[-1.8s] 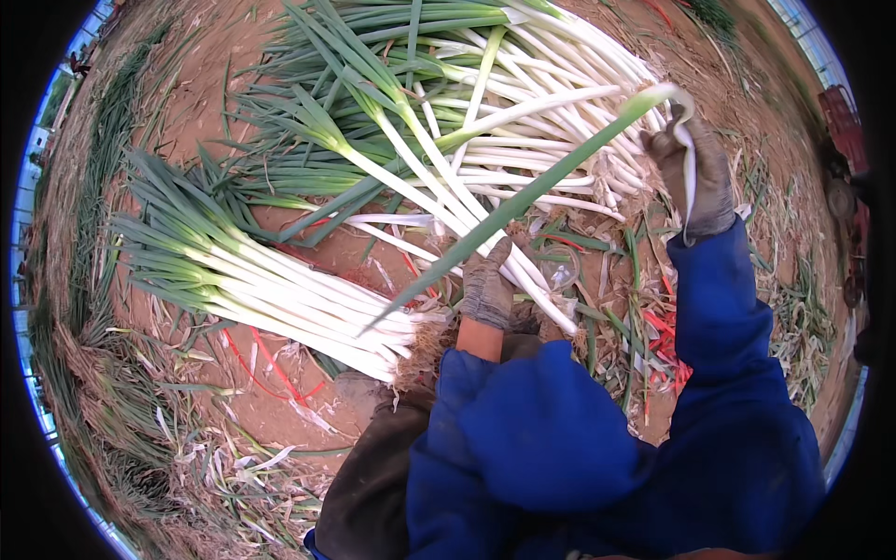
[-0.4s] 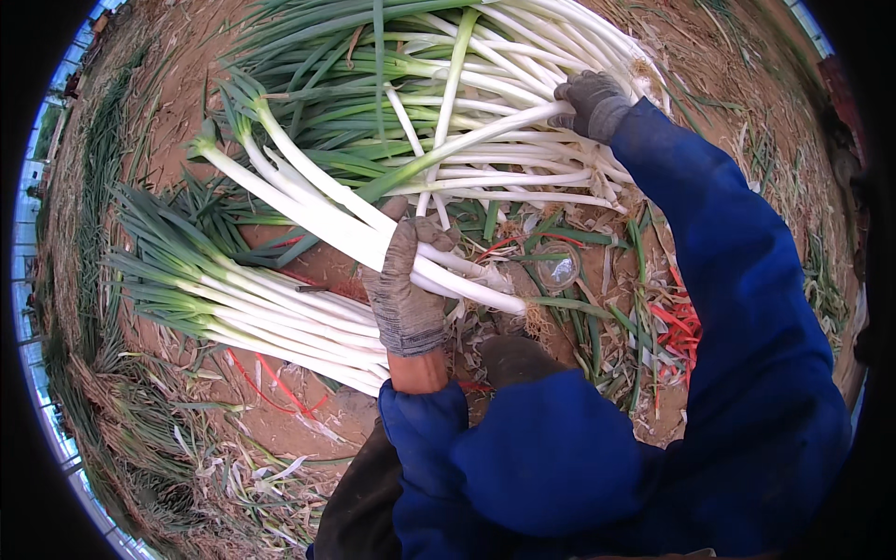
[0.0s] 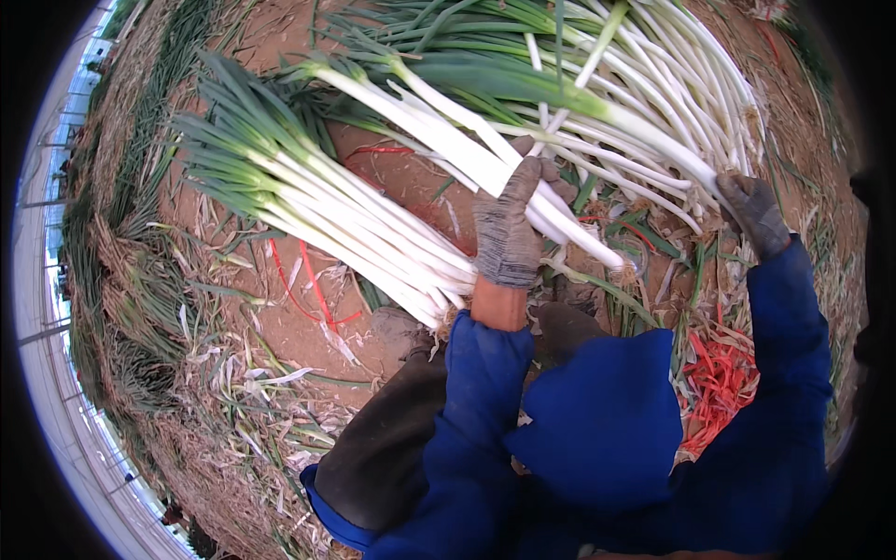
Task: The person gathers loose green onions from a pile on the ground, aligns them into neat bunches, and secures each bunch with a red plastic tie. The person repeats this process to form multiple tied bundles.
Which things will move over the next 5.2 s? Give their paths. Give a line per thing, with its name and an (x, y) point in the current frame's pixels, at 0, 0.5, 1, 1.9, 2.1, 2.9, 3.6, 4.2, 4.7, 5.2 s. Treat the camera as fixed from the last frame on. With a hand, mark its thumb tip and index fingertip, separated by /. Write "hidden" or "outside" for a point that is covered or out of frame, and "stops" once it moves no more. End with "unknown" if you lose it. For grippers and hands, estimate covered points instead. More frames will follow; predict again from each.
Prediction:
bunch of green onions: (469, 154) (493, 187) (491, 191) (480, 190) (489, 183) (487, 179) (506, 197) (332, 168) (345, 203) (347, 218)
single green onion: (616, 119) (512, 144) (499, 162) (491, 171) (497, 164) (498, 160) (522, 176) (341, 153) (357, 191) (358, 213)
left hand: (533, 164)/(530, 147) (568, 222)/(563, 206) (562, 240)/(559, 229) (552, 233)/(552, 227) (568, 238)/(568, 232) (544, 213)/(542, 208) (468, 160)/(498, 148) (266, 100)/(287, 90) (295, 153)/(310, 147) (295, 169)/(305, 168)
right hand: (719, 176)/(721, 200) (578, 191)/(580, 217) (583, 252)/(584, 230) (582, 278)/(578, 274) (574, 275)/(568, 260) (588, 287)/(583, 272) (640, 330)/(621, 314) (429, 257)/(445, 267) (424, 265)/(442, 254) (432, 269)/(454, 273)

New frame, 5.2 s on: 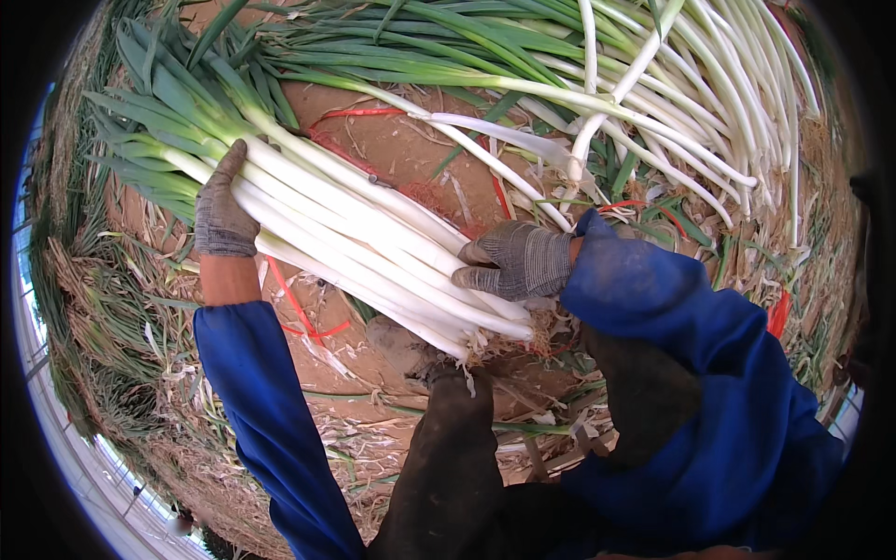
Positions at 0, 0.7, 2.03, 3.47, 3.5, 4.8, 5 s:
bunch of green onions: (322, 210) (328, 201) (301, 199) (342, 221) (346, 222) (324, 218) (325, 199)
left hand: (240, 147)/(255, 140) (274, 149)/(264, 159) (293, 163)/(244, 135) (303, 137)/(293, 119) (303, 138)/(293, 119) (429, 234)/(407, 198) (438, 241)/(417, 200)
right hand: (455, 278)/(477, 272) (478, 261)/(506, 257) (374, 222)/(393, 201) (443, 241)/(445, 212) (443, 239)/(446, 212) (510, 338)/(520, 318) (498, 331)/(513, 312)

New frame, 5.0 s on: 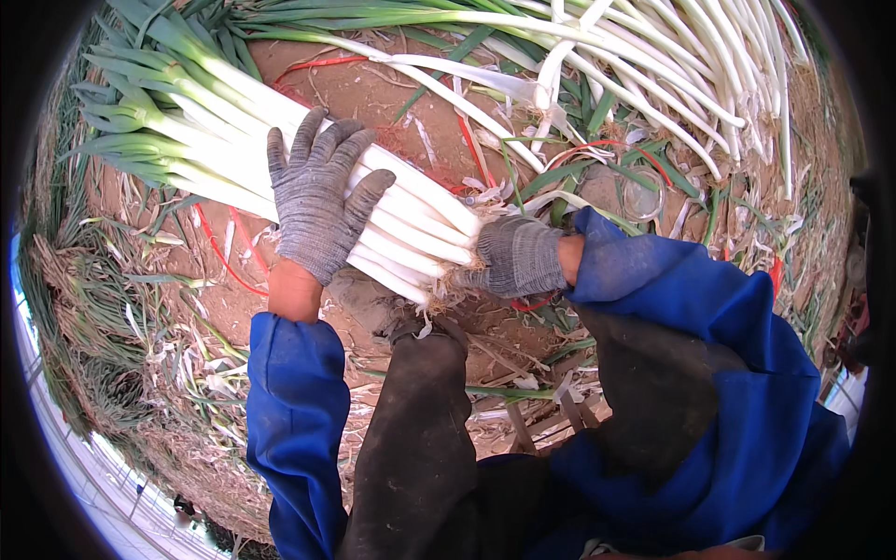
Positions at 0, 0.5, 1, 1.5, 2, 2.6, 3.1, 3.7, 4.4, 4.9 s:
bunch of green onions: (273, 140) (281, 143) (264, 143) (259, 128) (250, 133) stops
left hand: (389, 177)/(367, 135) (399, 183)/(378, 141) (383, 172)/(371, 137) (380, 172)/(369, 141) (378, 180)/(360, 141) (377, 181)/(345, 148) (403, 181)/(375, 136) (391, 173)/(363, 132) (779, 167)/(705, 121) unknown
right hand: (463, 280)/(480, 260) (457, 273)/(463, 260) (453, 270)/(477, 253) (445, 283)/(468, 271) (693, 41)/(696, 23) unknown

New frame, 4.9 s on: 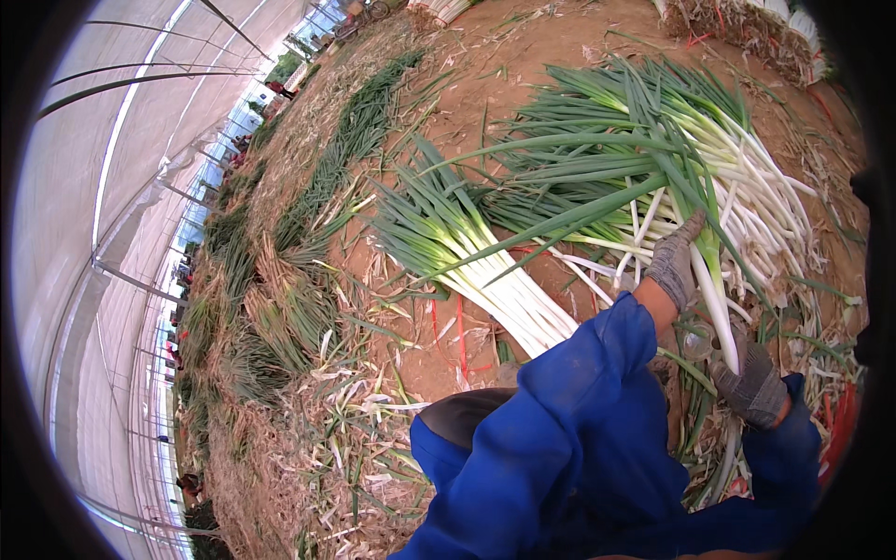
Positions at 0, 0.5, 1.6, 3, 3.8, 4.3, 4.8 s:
bunch of green onions: (700, 238) (671, 211) (694, 219) (689, 246) (690, 260) (698, 278) (697, 287)
left hand: (700, 212)/(706, 224) (656, 142)/(656, 137) (713, 288)/(715, 292) (696, 287)/(695, 287) (700, 318)/(699, 323) (709, 320)/(702, 324) (695, 281)/(674, 274)
right hand: (716, 370)/(722, 339) (713, 374)/(711, 339) (691, 229)/(693, 233) (701, 360)/(693, 372) (704, 345)/(697, 340) (701, 404)/(699, 395) (716, 420)/(705, 409)

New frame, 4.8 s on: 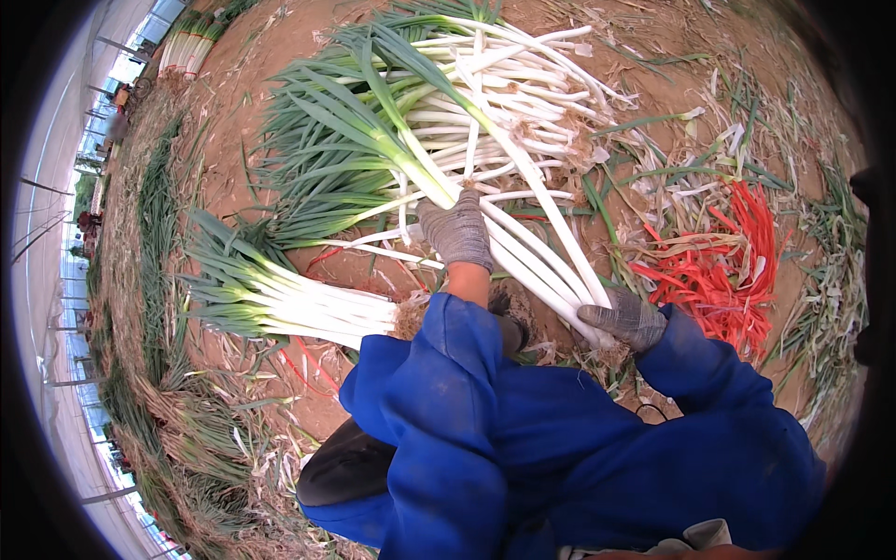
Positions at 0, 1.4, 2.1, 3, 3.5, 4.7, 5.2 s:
bunch of green onions: (462, 196) (362, 201) (297, 317) (301, 301) (297, 304) (312, 308) (295, 303)
left hand: (471, 186)/(447, 191) (290, 132)/(318, 107) (259, 306)/(265, 298) (318, 307)/(290, 307) (319, 302)/(289, 304) (336, 307)/(323, 293) (339, 309)/(323, 291)
right hand: (581, 312)/(565, 302) (568, 363)/(575, 338) (361, 352)/(381, 340) (370, 353)/(398, 329) (360, 339)/(388, 333) (336, 289)/(354, 276) (327, 297)/(323, 285)

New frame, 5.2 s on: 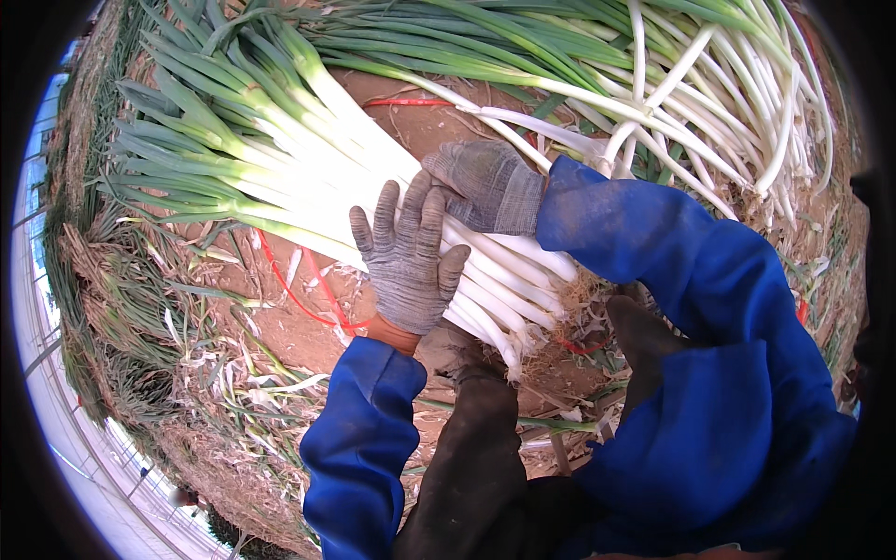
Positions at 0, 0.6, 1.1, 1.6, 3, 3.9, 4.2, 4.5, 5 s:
bunch of green onions: (357, 189) (345, 185) (352, 165) (334, 182) (332, 182) (350, 195) (358, 194) stops
left hand: (461, 242)/(436, 190) (448, 237)/(442, 213) (456, 232)/(453, 211) (456, 234)/(450, 211) (471, 249)/(461, 216) (451, 230)/(450, 201) (443, 230)/(443, 199) (446, 222)/(448, 192) (452, 222)/(451, 190)
right hand: (437, 202)/(432, 174) (454, 215)/(436, 179) (464, 217)/(459, 202) (329, 93)/(351, 83) (302, 137)/(347, 131) (349, 144)/(370, 136) (442, 185)/(465, 174) (544, 272)/(552, 259) (517, 304)/(548, 286)

